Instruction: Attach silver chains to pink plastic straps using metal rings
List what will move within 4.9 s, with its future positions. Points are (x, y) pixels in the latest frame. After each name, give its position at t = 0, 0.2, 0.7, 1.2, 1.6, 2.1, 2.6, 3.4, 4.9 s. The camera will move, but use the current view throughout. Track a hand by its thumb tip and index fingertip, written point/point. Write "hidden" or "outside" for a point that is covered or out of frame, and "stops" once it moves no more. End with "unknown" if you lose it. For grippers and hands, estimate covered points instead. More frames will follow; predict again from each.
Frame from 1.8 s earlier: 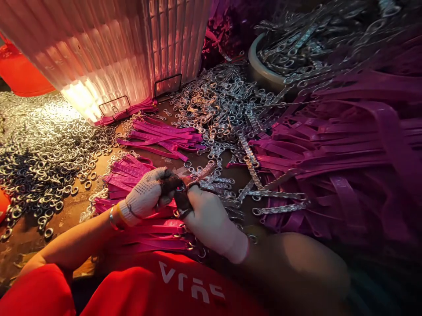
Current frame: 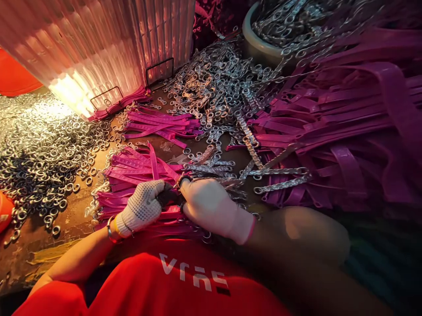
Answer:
silver chain: (229, 183) (229, 184) (214, 180) hidden hidden hidden hidden hidden hidden
silver chain: hidden hidden hidden (257, 143) (202, 163) (191, 160) (201, 160) (211, 151) (210, 169)
pink plastic strap: hidden hidden hidden hidden hidden hidden hidden (168, 141) (151, 173)
handful of metal rings: hidden hidden hidden (162, 186) (156, 194) hidden hidden hidden hidden
left hand: (171, 194)/(170, 201) (171, 195)/(170, 203) (124, 163)/(129, 159) (163, 164)/(166, 158) (169, 183)/(168, 167) (173, 177)/(173, 171) unknown
right hand: (188, 196)/(185, 194) (185, 197)/(186, 197) (230, 178)/(224, 175) (241, 162)/(225, 158) (182, 179)/(165, 168) (180, 187)/(184, 186) (208, 150)/(207, 159) (199, 173)/(191, 174) (197, 195)/(196, 192)

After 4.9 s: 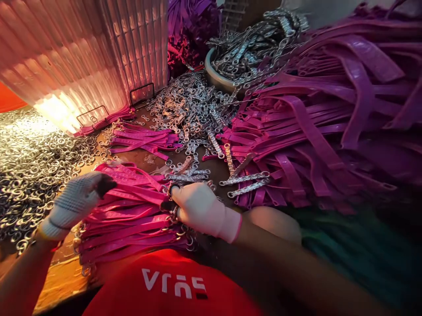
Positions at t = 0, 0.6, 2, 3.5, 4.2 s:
silver chain: hidden (205, 136) (170, 175) (178, 166) (181, 167)
pink plastic strap: hidden hidden hidden (134, 138) (132, 163)
left hand: (115, 187)/(114, 183) (131, 169)/(140, 167) (145, 197)/(140, 175) (162, 143)/(163, 140) (154, 179)/(147, 190)
right hand: (178, 204)/(178, 202) (204, 141)/(210, 138) (159, 203)/(159, 207) (185, 173)/(174, 168) (167, 187)/(164, 192)

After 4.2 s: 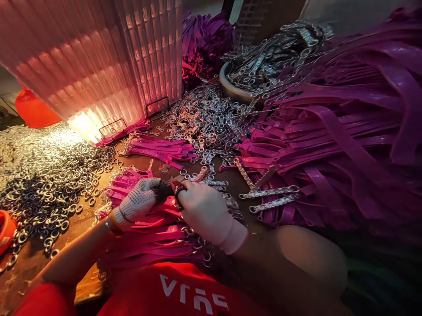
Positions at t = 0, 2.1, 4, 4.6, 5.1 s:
silver chain: hidden hidden hidden (226, 166) (200, 208)
handful of metal rings: hidden hidden hidden (138, 184) (112, 201)

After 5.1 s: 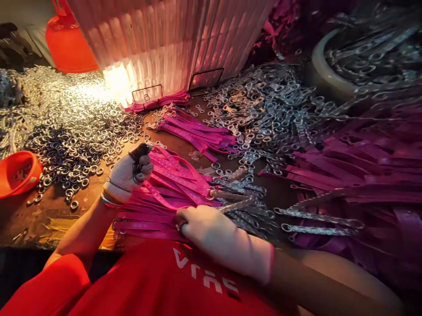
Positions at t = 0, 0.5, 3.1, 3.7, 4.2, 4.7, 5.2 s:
silver chain: (234, 206) hidden (247, 167) (240, 169) (242, 169) stops
pink plastic strap: hidden hidden (200, 141) (200, 152) (204, 152) (206, 154) (205, 157)
handful of metal rings: (139, 173) (124, 198) (185, 174) hidden hidden hidden hidden
left hand: (146, 149)/(145, 155) (131, 175)/(134, 178) (207, 160)/(195, 173) (197, 175)/(191, 182) (203, 175)/(195, 183) (207, 183)/(202, 190) (196, 188)/(196, 194)

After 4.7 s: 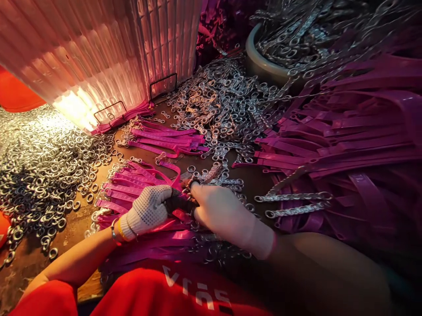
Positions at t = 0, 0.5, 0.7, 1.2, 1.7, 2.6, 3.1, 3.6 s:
pink plastic strap: (171, 169) (173, 172) (164, 177) (162, 180) hidden hidden hidden hidden
left hand: (180, 199)/(179, 206) (173, 206)/(174, 212) (153, 206)/(163, 206) (166, 201)/(172, 187) (172, 215)/(178, 218) (169, 210)/(167, 219) (158, 215)/(161, 218) (141, 167)/(152, 164)
right hand: (203, 205)/(194, 201) (193, 210)/(193, 209) (193, 213)/(189, 211) (204, 210)/(210, 217) (210, 216)/(198, 215) (179, 210)/(178, 218) unknown

